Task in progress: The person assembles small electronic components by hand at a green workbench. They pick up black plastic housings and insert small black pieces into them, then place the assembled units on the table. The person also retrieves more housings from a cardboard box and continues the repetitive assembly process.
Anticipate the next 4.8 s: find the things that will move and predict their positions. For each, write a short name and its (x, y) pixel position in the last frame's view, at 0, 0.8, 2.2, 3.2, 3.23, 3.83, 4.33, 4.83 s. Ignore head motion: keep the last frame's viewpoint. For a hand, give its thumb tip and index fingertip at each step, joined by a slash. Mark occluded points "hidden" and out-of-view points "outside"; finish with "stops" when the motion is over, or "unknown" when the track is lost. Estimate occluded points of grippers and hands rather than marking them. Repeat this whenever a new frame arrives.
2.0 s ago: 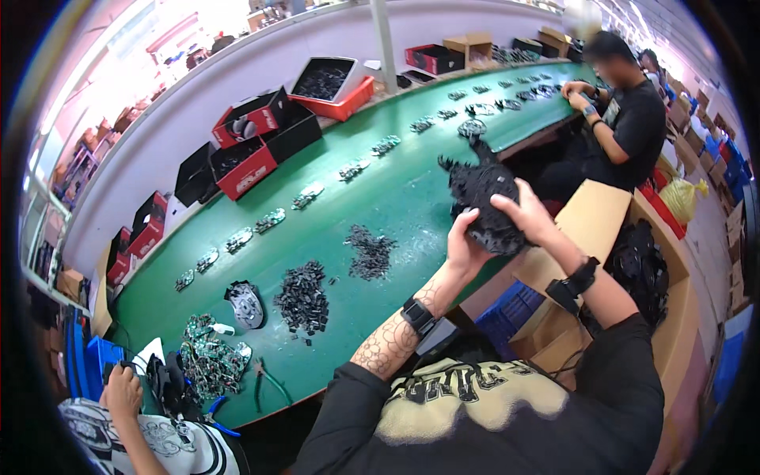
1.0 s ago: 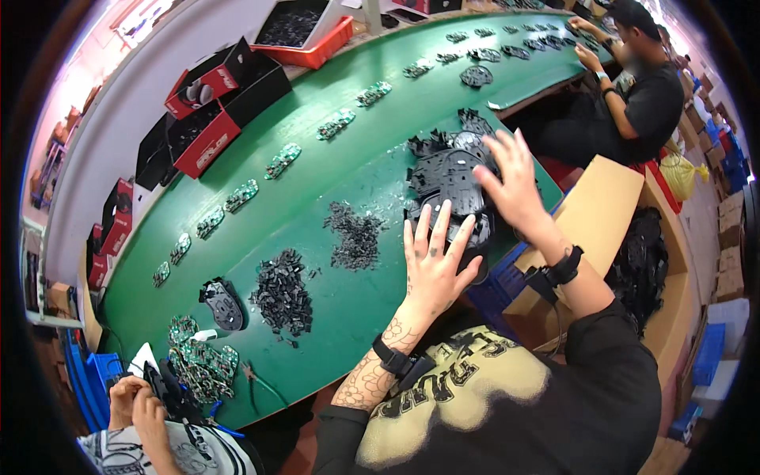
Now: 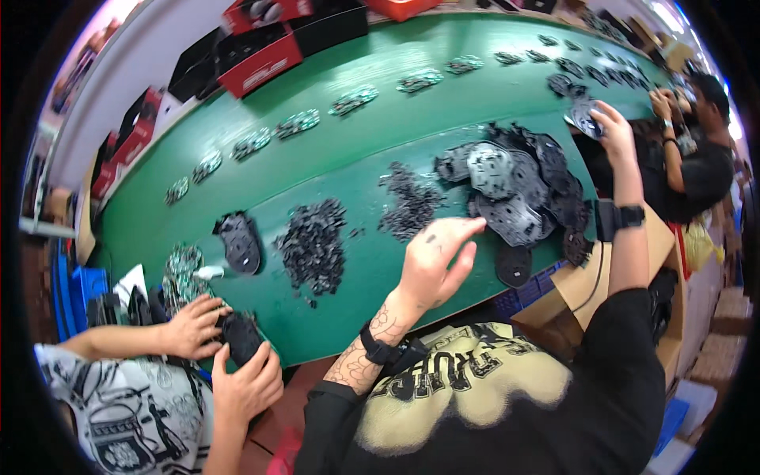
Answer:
black plastic mouse housing: (585, 119) (581, 84) stops
black plastic mouse housing: hidden (327, 306) (349, 279) (343, 258) (343, 256) (550, 88) stops
black plastic mouse housing: (513, 264) (513, 264) (513, 264) (513, 264) (513, 264) (513, 264) (503, 274) (505, 288)
small black plastic piece: hidden (362, 229) (370, 286) hidden hidden hidden hidden hidden
left hand: (469, 248)/(479, 221) (321, 310)/(315, 285) (343, 276)/(341, 256) (338, 269)/(320, 245) (341, 267)/(323, 242) (484, 305)/(502, 284) (481, 307)/(499, 291) (488, 301)/(502, 293)
right hand: (592, 111)/(590, 103) (373, 229)/(374, 220) (379, 289)/(372, 279) (358, 250)/(360, 245) (361, 248)/(364, 243) (553, 78)/(551, 75) (551, 82)/(558, 80) (541, 69)/(542, 62)

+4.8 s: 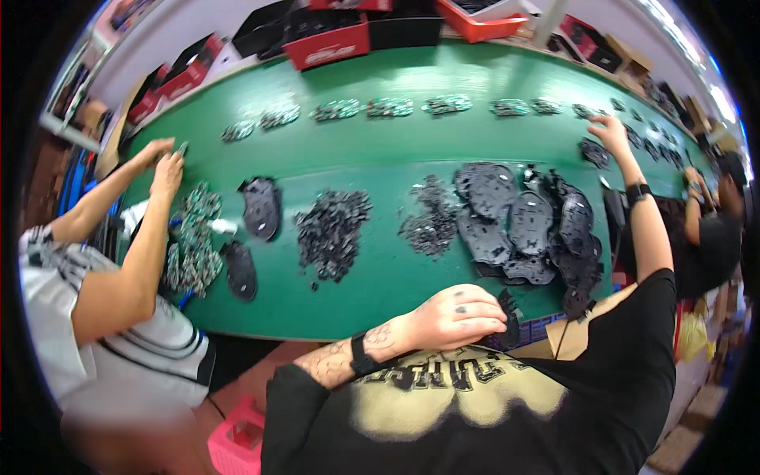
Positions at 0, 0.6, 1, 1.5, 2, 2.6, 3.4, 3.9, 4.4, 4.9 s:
black plastic mouse housing: (505, 321) (374, 339) (379, 337) (379, 336) (380, 336) (379, 348) (305, 272) (317, 267) (338, 264) (347, 266)
small black plastic piece: hidden hidden hidden hidden hidden hidden (338, 302) (361, 265) (359, 277) (365, 280)
left hand: (486, 329)/(501, 324) (368, 311)/(377, 308) (371, 314)/(379, 311) (372, 315)/(378, 311) (373, 315)/(380, 312) (383, 368)/(408, 325) (311, 286)/(290, 273) (321, 289)/(337, 292) (342, 294)/(356, 288) (354, 297)/(363, 291)
right hand: (591, 126)/(593, 120) (611, 160)/(607, 152) (607, 164)/(602, 155) (602, 150)/(605, 151) (613, 156)/(607, 151) (440, 217)/(436, 205) (340, 305)/(339, 298) (372, 253)/(370, 247) (372, 279)/(363, 271) (373, 285)/(370, 276)

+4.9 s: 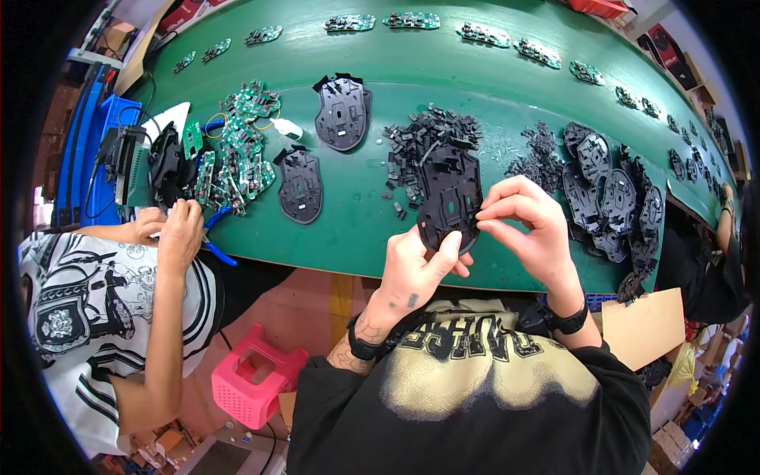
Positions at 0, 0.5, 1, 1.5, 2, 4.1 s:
black plastic mouse housing: (450, 199) (449, 206) (429, 221) (431, 217) (406, 236) (657, 153)
left hand: (458, 237)/(462, 231) (457, 244)/(461, 240) (433, 254)/(447, 249) (435, 249)/(449, 241) (396, 219)/(398, 207) unknown
right hand: (483, 228)/(485, 216) (475, 231)/(480, 204) (453, 242)/(445, 230) (455, 240)/(455, 231) (457, 200)/(455, 199) (662, 146)/(662, 143)

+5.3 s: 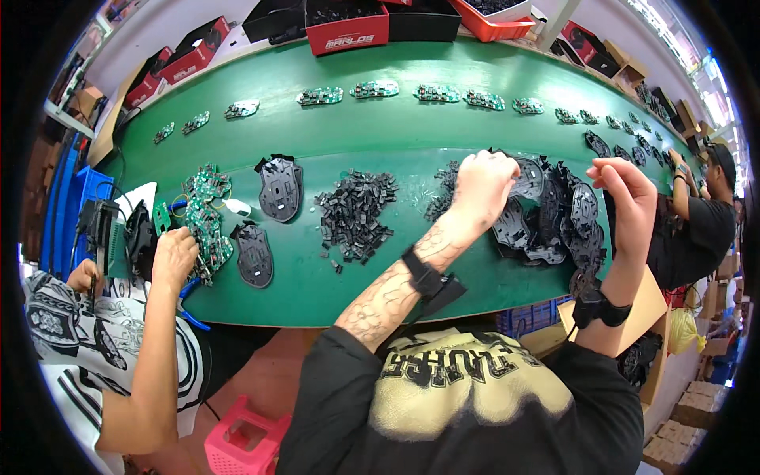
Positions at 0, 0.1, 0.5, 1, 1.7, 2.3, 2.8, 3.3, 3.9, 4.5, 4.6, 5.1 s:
black plastic mouse housing: (522, 177) (518, 187) (405, 266) (377, 275) (374, 255) (376, 256) (378, 257) (373, 258) (339, 254) (377, 241) (393, 235) (478, 202)
small black plastic piece: hidden hidden hidden (461, 233) (397, 264) (398, 266) (404, 266) (395, 267) hidden hidden hidden hidden
small black plastic piece: hidden hidden hidden hidden hidden hidden hidden hidden (392, 198) (411, 220) (414, 220) hidden
left hand: (511, 183)/(510, 176) (496, 193)/(499, 183) (392, 276)/(371, 241) (358, 274)/(353, 262) (360, 259)/(345, 233) (364, 258)/(348, 232) (366, 259)/(352, 233) (362, 258)/(348, 234) (322, 255)/(311, 236) (365, 249)/(344, 223) (381, 245)/(357, 213) (469, 214)/(445, 172)
right hand: (606, 168)/(595, 158) (586, 167)/(577, 147) (425, 270)/(416, 261) (468, 239)/(467, 233) (412, 267)/(406, 258) (409, 272)/(405, 264) (412, 274)/(410, 264) (402, 271)/(406, 258) (401, 201)/(402, 193) (421, 221)/(414, 212) (426, 223)/(422, 213) (495, 196)/(484, 184)

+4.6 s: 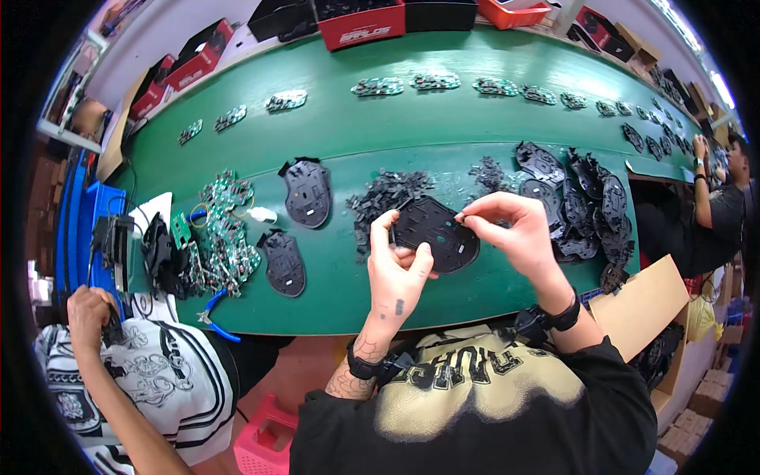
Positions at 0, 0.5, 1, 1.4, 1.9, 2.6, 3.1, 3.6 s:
black plastic mouse housing: (436, 235) (521, 200) (588, 179) (587, 180) (573, 184) (572, 182) (591, 154) (618, 142)
left hand: (425, 245)/(398, 213) (513, 213)/(488, 169) (583, 182)/(565, 139) (579, 181)/(561, 139) (569, 187)/(546, 153) (573, 191)/(558, 150) (570, 172)/(555, 138) (519, 160)/(504, 141)
right hand: (471, 223)/(466, 213) (538, 194)/(526, 180) (601, 177)/(592, 169) (611, 177)/(603, 157) (604, 174)/(601, 167) (597, 177)/(598, 173) (605, 143)/(597, 133) (621, 135)/(626, 139)

